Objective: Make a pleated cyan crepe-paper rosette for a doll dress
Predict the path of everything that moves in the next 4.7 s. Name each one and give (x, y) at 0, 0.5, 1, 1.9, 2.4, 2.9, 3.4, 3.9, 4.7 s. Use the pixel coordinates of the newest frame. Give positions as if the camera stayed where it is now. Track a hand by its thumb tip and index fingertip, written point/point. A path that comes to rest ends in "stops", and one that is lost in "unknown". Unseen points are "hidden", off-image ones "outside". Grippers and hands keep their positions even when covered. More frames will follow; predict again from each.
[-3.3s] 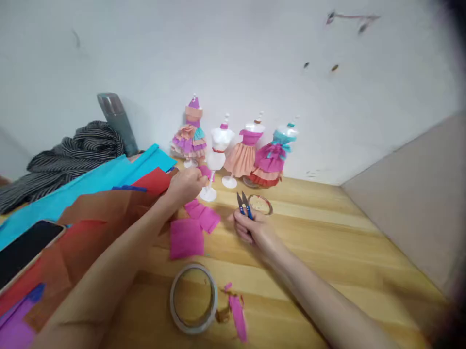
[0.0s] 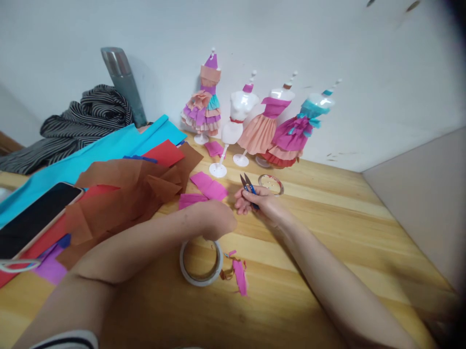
blue thread snips: (249, 188) (240, 198) (241, 208) (282, 221) (270, 212) (261, 220) (290, 233) (251, 274) (257, 248)
white tape roll: hidden (194, 217) (208, 210) (213, 189) (214, 183) (215, 178) (227, 236) (196, 274) (210, 271)
thin brown paper scrap: (226, 274) (227, 230) (235, 216) (264, 227) (259, 218) (248, 227) (277, 239) (236, 273) (244, 259)
right hand: (240, 192)/(237, 197) (232, 203)/(228, 211) (228, 223)/(230, 225) (260, 231)/(282, 238) (260, 232)/(274, 227) (249, 235)/(248, 235) (287, 255)/(278, 253) (239, 300)/(244, 303) (249, 273)/(257, 274)

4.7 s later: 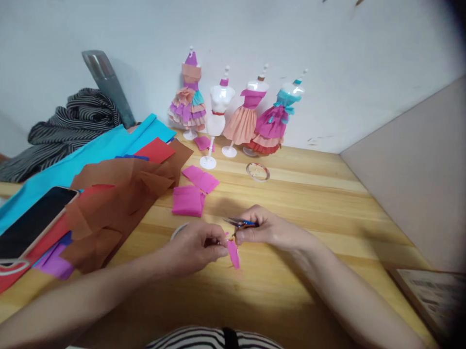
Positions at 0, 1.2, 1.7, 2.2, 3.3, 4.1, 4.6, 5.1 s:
blue thread snips: (242, 223) (237, 225) (230, 224) (236, 230) (234, 219) (246, 200) (243, 198) (243, 198)
thin brown paper scrap: (233, 236) (230, 204) (233, 208) (229, 213) (223, 225) (221, 230) (223, 234) (226, 235)
left hand: (226, 251)/(218, 256) (227, 232)/(217, 236) (228, 238)/(218, 241) (227, 241)/(218, 245) (228, 253)/(219, 253) (222, 248)/(215, 250) (224, 257)/(217, 259) (221, 239)/(215, 241)
right hand: (235, 242)/(244, 245) (244, 224)/(248, 242) (233, 222)/(237, 240) (233, 226)/(243, 242) (233, 219)/(243, 227) (241, 203)/(243, 201) (224, 231)/(220, 235) (239, 236)/(236, 243)

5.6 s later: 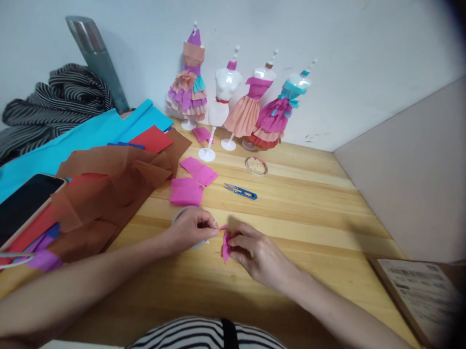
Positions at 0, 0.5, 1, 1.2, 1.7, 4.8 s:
white tape roll: (191, 228) (191, 228) (191, 227) (188, 228) (185, 224) (239, 258)
narrow pink paper scrap: (226, 246) (223, 249) (219, 230) (222, 201) (204, 214) hidden
left hand: (220, 234)/(213, 237) (222, 231)/(213, 231) (223, 212)/(208, 213) (216, 204)/(204, 208) (207, 198)/(198, 200) (301, 223)/(285, 221)
right hand: (231, 249)/(228, 255) (230, 242)/(228, 250) (226, 223)/(223, 229) (228, 203)/(228, 208) (211, 212)/(212, 217) (363, 292)/(343, 250)

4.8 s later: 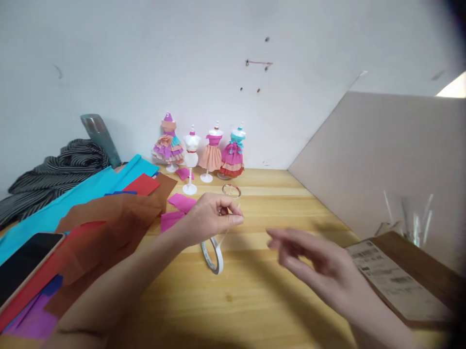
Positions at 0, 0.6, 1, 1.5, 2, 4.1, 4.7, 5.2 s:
white tape roll: (212, 254) (213, 231) (226, 236) (220, 213) (225, 219) (237, 232) (213, 200) (195, 194)
left hand: (246, 221)/(239, 223) (235, 201)/(230, 207) (237, 191)/(236, 201) (229, 187)/(227, 198) (230, 195)/(231, 197) (234, 240)/(242, 228) (211, 187)/(220, 188) (200, 181)/(207, 182)
right hand: (284, 256)/(272, 234) (232, 185)/(237, 195) (237, 181)/(240, 191) (237, 179)/(240, 188) (241, 176)/(245, 185) (250, 172)/(252, 182) (292, 169)/(293, 173) (258, 203)/(258, 210)

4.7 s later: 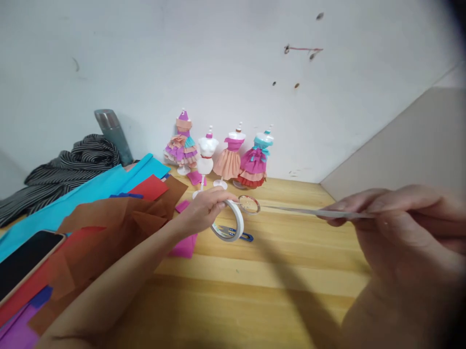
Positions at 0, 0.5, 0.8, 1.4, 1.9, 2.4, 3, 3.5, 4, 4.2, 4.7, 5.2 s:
white tape roll: (226, 220) (205, 208) (202, 204) (204, 203) (214, 200) (231, 197) (230, 197) (225, 197) (223, 198) (225, 196) (227, 196) (228, 206)
left hand: (225, 204)/(237, 205) (212, 193)/(221, 195) (207, 190)/(214, 193) (201, 189)/(204, 197) (211, 196)/(214, 191) (237, 206)/(233, 213) (233, 210)/(237, 219) (231, 210)/(234, 219) (226, 210)/(217, 221) (227, 209)/(223, 223) (234, 206)/(237, 218) (240, 211)/(234, 222)
right hand: (371, 209)/(370, 215) (302, 256)/(302, 269) (249, 260)/(248, 278) (213, 240)/(206, 250) (223, 225)/(217, 230) (262, 192)/(262, 200) (245, 207)/(241, 210) (237, 214)/(229, 215) (231, 222)/(220, 221) (238, 217)/(228, 220) (242, 212)/(237, 215) (238, 218)/(231, 217)

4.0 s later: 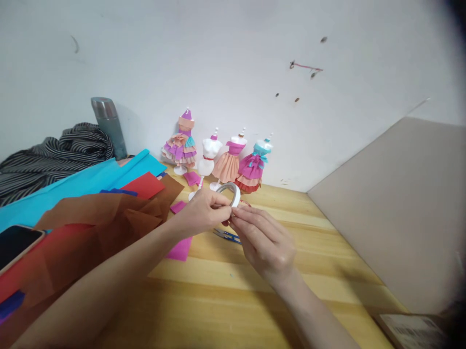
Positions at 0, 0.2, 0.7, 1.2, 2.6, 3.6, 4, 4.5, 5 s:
white tape roll: (227, 200) (230, 198) (231, 198) (233, 209) (217, 196) (220, 198) (219, 210) (240, 247) (218, 177)
left hand: (230, 213)/(221, 224) (231, 212)/(226, 226) (239, 209)/(240, 221) (247, 214)/(239, 225) (234, 192)/(232, 194) (223, 224)/(230, 228) (219, 225)/(216, 229) (219, 267)/(233, 282) (214, 171)/(222, 167)
right hand: (235, 225)/(225, 224) (243, 220)/(234, 223) (246, 215)/(242, 218) (242, 221)/(236, 219) (233, 226)/(226, 224) (226, 217)/(237, 225) (235, 224)/(241, 230) (257, 211)/(261, 214) (246, 231)/(245, 233)

